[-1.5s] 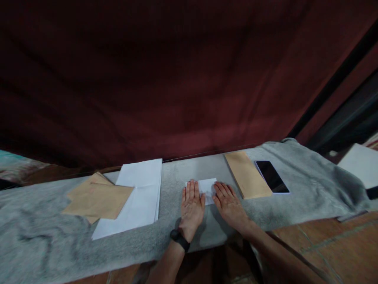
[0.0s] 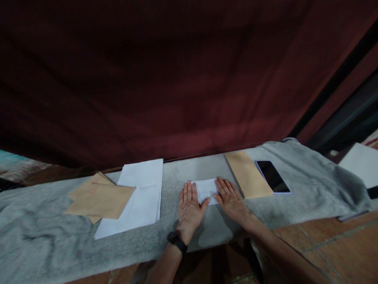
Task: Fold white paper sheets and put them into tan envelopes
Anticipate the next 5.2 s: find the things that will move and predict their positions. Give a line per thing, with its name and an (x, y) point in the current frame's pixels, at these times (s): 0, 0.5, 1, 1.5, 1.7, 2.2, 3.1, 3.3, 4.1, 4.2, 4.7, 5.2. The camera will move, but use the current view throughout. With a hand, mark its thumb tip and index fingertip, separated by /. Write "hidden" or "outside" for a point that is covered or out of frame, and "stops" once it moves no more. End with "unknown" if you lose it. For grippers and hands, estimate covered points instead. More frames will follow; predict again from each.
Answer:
white paper sheet: (204, 192) (205, 193) (205, 192) (205, 193) (205, 193) (205, 193) (209, 198) stops
left hand: (206, 199)/(194, 184) (207, 199)/(193, 185) (207, 199)/(193, 184) (206, 199)/(194, 184) (204, 198)/(194, 185) (197, 198)/(194, 186) (195, 197)/(193, 194) (193, 200)/(190, 192) (204, 206)/(204, 190) (204, 207)/(203, 191) (209, 207)/(200, 191) (211, 207)/(202, 192)
right hand: (216, 195)/(216, 181) (217, 208)/(216, 191) (216, 199)/(215, 185) (220, 192)/(216, 181) (219, 204)/(215, 186) (218, 204)/(214, 193) (223, 188)/(218, 179) (221, 188)/(215, 181) (207, 206)/(206, 191) (209, 206)/(209, 190) (214, 207)/(216, 189) (214, 205)/(216, 188)

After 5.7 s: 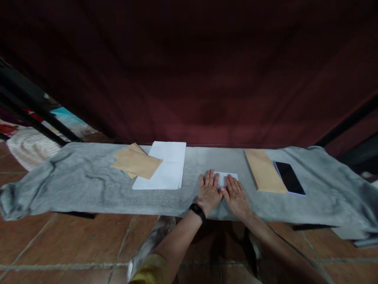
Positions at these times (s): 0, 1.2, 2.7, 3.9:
left hand: (222, 188)/(218, 175) (224, 185)/(223, 175) (213, 183)/(209, 172) (214, 182)/(210, 172)
right hand: (223, 191)/(225, 179) (232, 182)/(230, 175) (235, 188)/(236, 176) (232, 195)/(229, 180)

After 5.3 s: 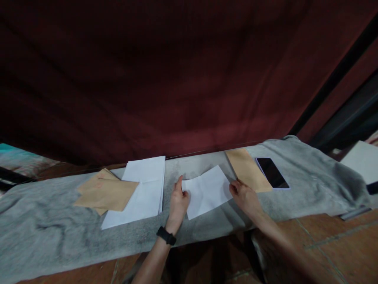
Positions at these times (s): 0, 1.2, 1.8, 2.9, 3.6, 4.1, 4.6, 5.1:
left hand: (185, 192)/(183, 176) (203, 201)/(206, 187) (200, 201)/(197, 187) (206, 202)/(203, 186) (207, 201)/(204, 188) (204, 202)/(203, 188) (197, 201)/(192, 187) (193, 199)/(189, 186)
right hand: (232, 186)/(230, 190) (203, 199)/(202, 185) (209, 198)/(209, 183) (218, 197)/(220, 182) (211, 196)/(212, 182) (208, 198)/(207, 185) (214, 197)/(215, 183) (220, 196)/(223, 180)

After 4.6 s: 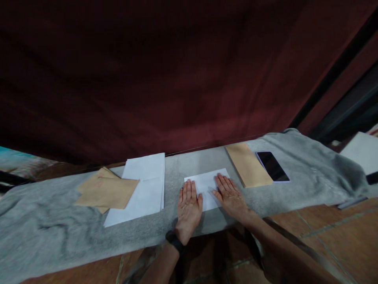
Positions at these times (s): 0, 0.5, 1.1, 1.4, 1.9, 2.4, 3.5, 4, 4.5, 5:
white paper sheet: (209, 190) (209, 190) (209, 189) (209, 190) (208, 190) (210, 191) (209, 190) (210, 187) (214, 171) (207, 191)
left hand: (198, 196)/(193, 183) (195, 195)/(190, 182) (206, 190)/(205, 177) (200, 190)/(196, 177) (192, 192)/(188, 180) (201, 196)/(197, 182) (188, 189)/(185, 182) (195, 187)/(193, 184) (202, 186)/(200, 178) (191, 189)/(179, 172)
right hand: (215, 192)/(216, 178) (221, 191)/(224, 175) (209, 187)/(209, 176) (212, 187)/(214, 174) (219, 187)/(222, 173) (217, 194)/(217, 178) (221, 197)/(222, 182) (212, 209)/(211, 186) (231, 174)/(219, 168) (228, 188)/(227, 180)

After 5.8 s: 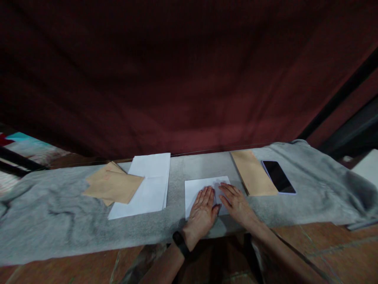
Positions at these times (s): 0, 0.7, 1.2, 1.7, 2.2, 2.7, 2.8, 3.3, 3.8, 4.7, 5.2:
white paper sheet: (210, 196) (210, 199) (210, 200) (210, 199) (211, 199) (210, 199) (210, 199) (211, 199) (220, 168) (210, 190) (209, 190)
left hand: (218, 207)/(216, 192) (215, 218)/(221, 215) (213, 205)/(208, 189) (215, 207)/(210, 190) (214, 206)/(211, 191) (200, 200)/(196, 186) (199, 200)/(194, 186) (199, 200)/(194, 186) (188, 184)/(182, 171) (198, 198)/(201, 200) (194, 195)/(192, 181)
right hand: (221, 198)/(217, 189) (210, 198)/(205, 188) (213, 200)/(207, 188) (223, 200)/(220, 185) (214, 204)/(211, 188) (221, 201)/(221, 186) (222, 200)/(226, 184) (230, 192)/(229, 186) (242, 187)/(237, 182) (232, 197)/(228, 187) (226, 194)/(224, 188)

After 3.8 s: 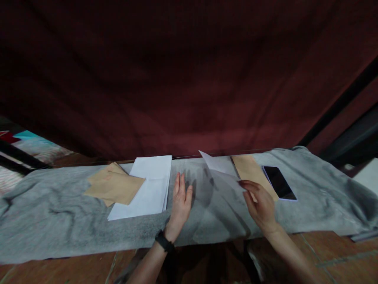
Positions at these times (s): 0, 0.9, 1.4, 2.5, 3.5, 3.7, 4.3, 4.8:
white paper sheet: (221, 171) (211, 194) (209, 193) stops
left hand: (189, 187)/(183, 174) (199, 201)/(201, 203) (195, 198)/(193, 184) (210, 204)/(210, 189) (209, 203)/(198, 188) (208, 203)/(198, 188) (206, 201)/(198, 187) (225, 201)/(222, 189)
right hand: (243, 191)/(238, 186) (232, 201)/(229, 191) (227, 198)/(224, 192) (210, 200)/(209, 189) (222, 202)/(223, 187) (220, 203)/(223, 186) (219, 210)/(221, 192) (222, 212)/(220, 197)

